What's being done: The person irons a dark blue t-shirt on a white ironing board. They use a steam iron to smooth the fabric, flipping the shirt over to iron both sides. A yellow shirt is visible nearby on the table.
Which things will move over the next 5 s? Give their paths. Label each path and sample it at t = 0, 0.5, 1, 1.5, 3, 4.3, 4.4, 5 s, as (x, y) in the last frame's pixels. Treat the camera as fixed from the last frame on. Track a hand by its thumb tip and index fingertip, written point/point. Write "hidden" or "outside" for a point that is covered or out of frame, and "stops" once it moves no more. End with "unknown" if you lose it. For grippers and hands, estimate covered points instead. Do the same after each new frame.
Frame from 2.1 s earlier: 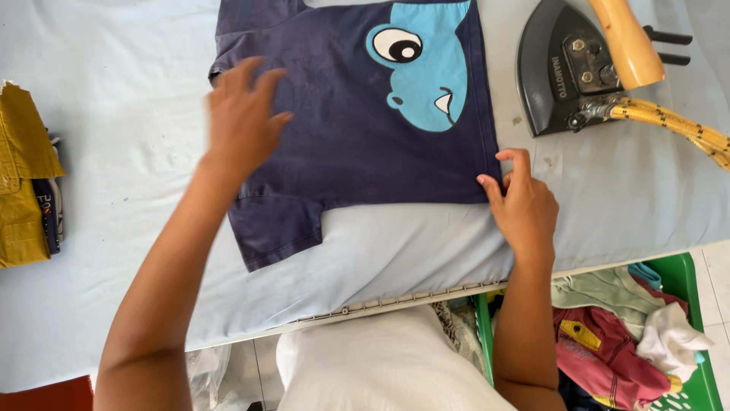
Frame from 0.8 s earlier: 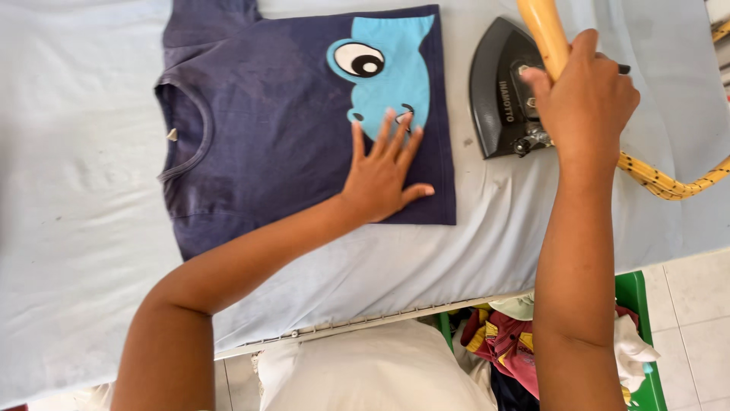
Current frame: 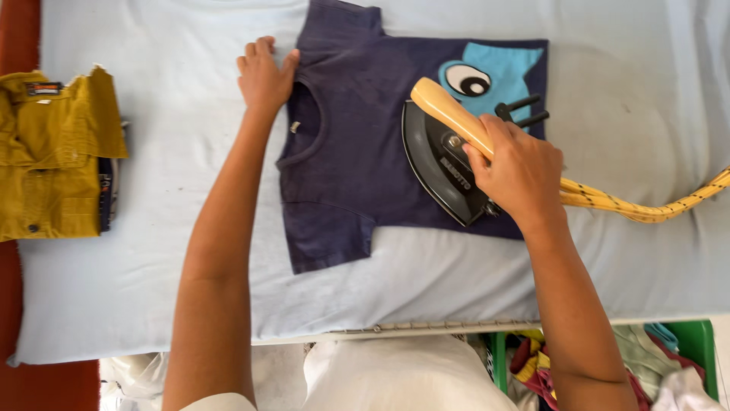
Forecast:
black steam iron with wooden handle: (459, 154) (418, 128) (395, 91) (378, 48) (390, 132) (375, 172) (366, 175) (427, 141)
left hand: (297, 51)/(271, 41) (322, 21)/(310, 24) outside outside (296, 63)/(284, 74) (306, 218)/(271, 235) (311, 234)/(276, 252) (293, 244)/(257, 239)
right hand: (473, 145)/(493, 123) (426, 116)/(441, 91) (403, 74)/(420, 51) (376, 21)/outside (403, 126)/(390, 91) (379, 167)/(356, 141) (370, 168)/(346, 142) (441, 139)/(418, 106)

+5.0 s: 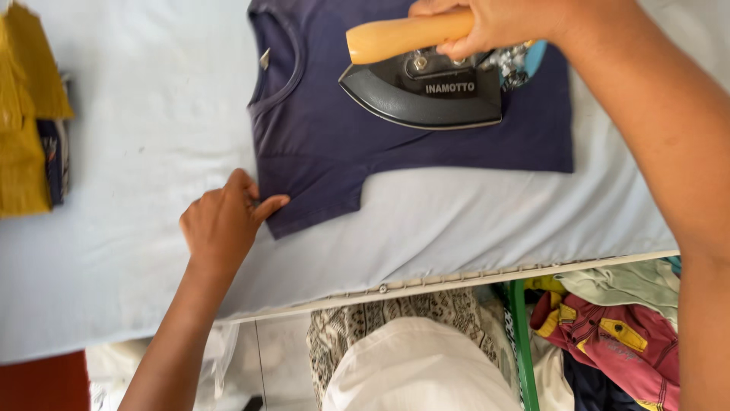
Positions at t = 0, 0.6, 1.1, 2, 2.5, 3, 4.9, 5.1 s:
black steam iron with wooden handle: (428, 71) (542, 50) (526, 65) (554, 91) (544, 112) (578, 51) (488, 7) (481, 4)
dark blue t-shirt with cartoon print: (405, 69) (425, 53) stops
left hand: (288, 202)/(248, 200) (494, 158)/(495, 164) (500, 181)/(509, 172) (424, 114)/(393, 34) (414, 76)/outside (366, 35)/outside (312, 46)/(299, 2) (306, 38)/(296, 1)
right hand: (445, 63)/(415, 26) (563, 30)/outside (544, 61)/(533, 19) (574, 81)/(602, 41) (574, 103)/(581, 60) (600, 31)/outside outside outside

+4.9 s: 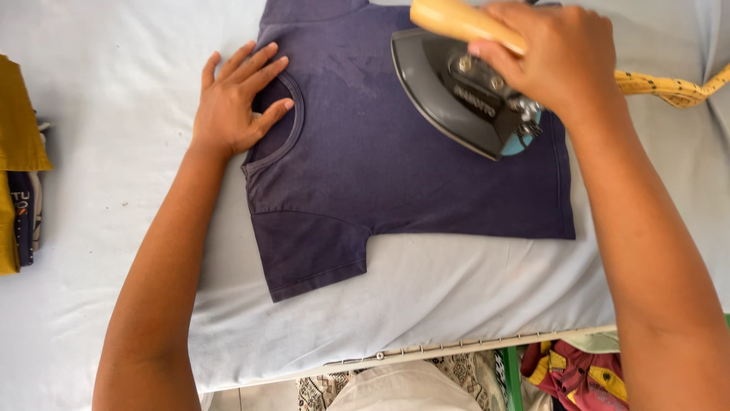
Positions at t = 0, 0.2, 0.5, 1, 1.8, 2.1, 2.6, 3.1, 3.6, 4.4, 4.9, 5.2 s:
black steam iron with wooden handle: (468, 80) (461, 76) (461, 116) (475, 184) (461, 169) (541, 130) (543, 188) (571, 79) (531, 112) (422, 66) (342, 56) (354, 78)
left hand: (295, 105)/(283, 63) (289, 97)/(280, 61) (286, 92)/(284, 63) (281, 101)/(282, 72) (255, 86)/(262, 67) (260, 87)/(256, 68) (351, 130)/(336, 70) (308, 135)/(304, 80) (295, 123)/(293, 87) (248, 90)/(259, 63) (243, 86)/(255, 65) (246, 86)/(251, 69)
right hand: (474, 51)/(493, 24) (473, 43)/(491, 29) (478, 101)/(469, 62) (497, 195)/(473, 162) (463, 163)/(459, 123) (551, 110)/(583, 86) (569, 186)/(568, 147) (596, 35)/(640, 36) (556, 87)/(575, 65) (417, 39)/(446, 15) (329, 27)/(350, 5) (360, 56)/(365, 25)

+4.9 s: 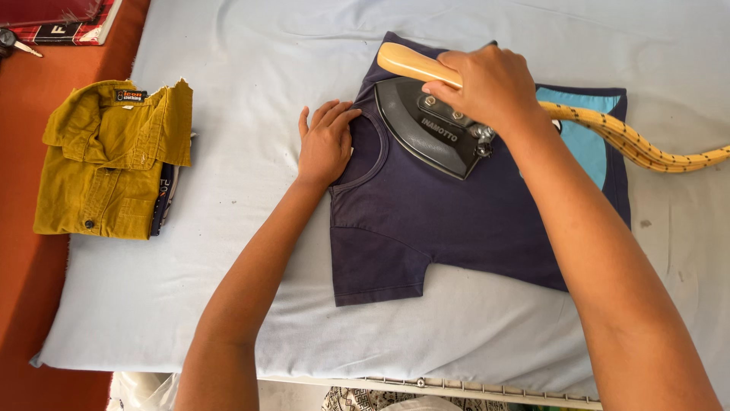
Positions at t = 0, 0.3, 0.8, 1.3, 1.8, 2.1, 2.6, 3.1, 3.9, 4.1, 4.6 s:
black steam iron with wooden handle: (431, 114) (437, 133) (449, 143) (452, 166) (463, 198) (444, 214) (453, 210) (605, 178) (609, 185) (618, 221) (653, 190)
left hand: (345, 129)/(358, 115) (348, 129)/(354, 117) (361, 129)/(349, 105) (363, 137)/(355, 105) (366, 131)/(366, 114) (365, 154)/(364, 126) (378, 166)/(356, 123) (384, 154)/(376, 120) (627, 305)/(611, 297) (519, 187)/(517, 158) (445, 122)/(434, 81)
right hand: (425, 92)/(445, 77) (446, 116)/(454, 93) (475, 132)/(479, 114) (474, 162)/(479, 140) (489, 170)/(489, 160) (466, 193)/(458, 181) (482, 197)/(466, 180) (646, 161)/(660, 135) (655, 180)/(657, 161) (666, 218)/(658, 197) (704, 178)/outside

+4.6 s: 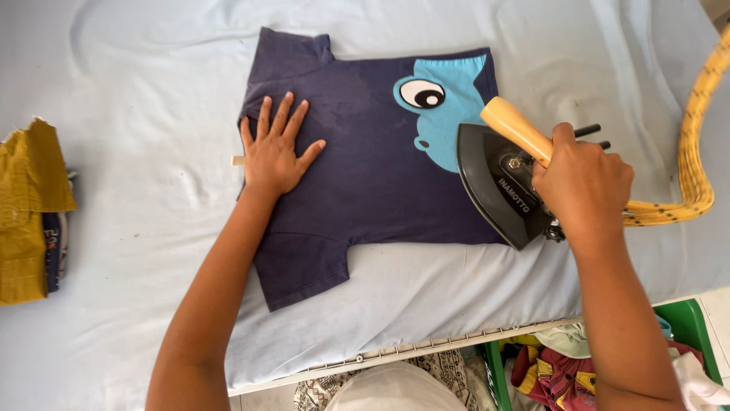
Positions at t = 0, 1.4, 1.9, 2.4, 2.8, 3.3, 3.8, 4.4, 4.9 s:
black steam iron with wooden handle: (511, 174) (484, 123) (457, 137) (436, 133) (424, 111) (397, 114) (369, 118) (318, 123) (295, 127)
left hand: (323, 142)/(302, 101) (321, 143)/(296, 107) (237, 114)/(236, 98) (235, 112)/(236, 99) (234, 114)/(233, 96) (237, 99)/(226, 96) (244, 91)/(233, 100) (222, 90)/(218, 86) (205, 89)/(196, 78)
right hand: (545, 157)/(562, 149) (490, 96)/(521, 94) (466, 118)/(503, 108) (445, 115)/(482, 102) (431, 94)/(465, 88) (399, 90)/(434, 88) (369, 92)/(405, 86) (300, 108)/(326, 83) (280, 109)/(308, 92)

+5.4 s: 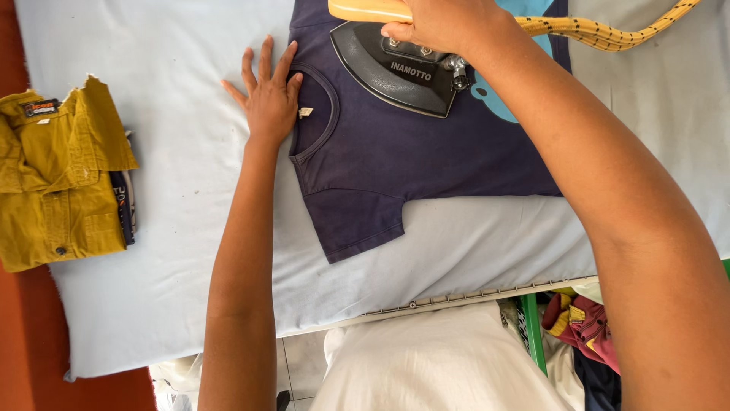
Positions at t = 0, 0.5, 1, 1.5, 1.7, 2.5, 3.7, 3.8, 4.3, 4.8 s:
black steam iron with wooden handle: (397, 55) (406, 89) (519, 100) (541, 48) (529, 63) (526, 64) (487, 150) (471, 139) (414, 154) (396, 153)
left hand: (303, 75)/(296, 46) (299, 81)/(285, 48) (289, 94)/(287, 56) (416, 101)/(395, 56) (416, 74)/(398, 31) (542, 190)/(545, 187) (344, 206)/(327, 142) (343, 208)/(324, 141) (337, 217)/(311, 134) (311, 158)/(300, 157)
right hand: (388, 30)/(410, 8) (401, 65)/(422, 43) (541, 69)/(576, 54) (546, 27)/(585, 7) (532, 31)/(572, 16) (530, 41)/(551, 30) (495, 140)/(521, 117) (482, 128)/(514, 108) (418, 152)/(433, 125) (391, 148)/(407, 121)

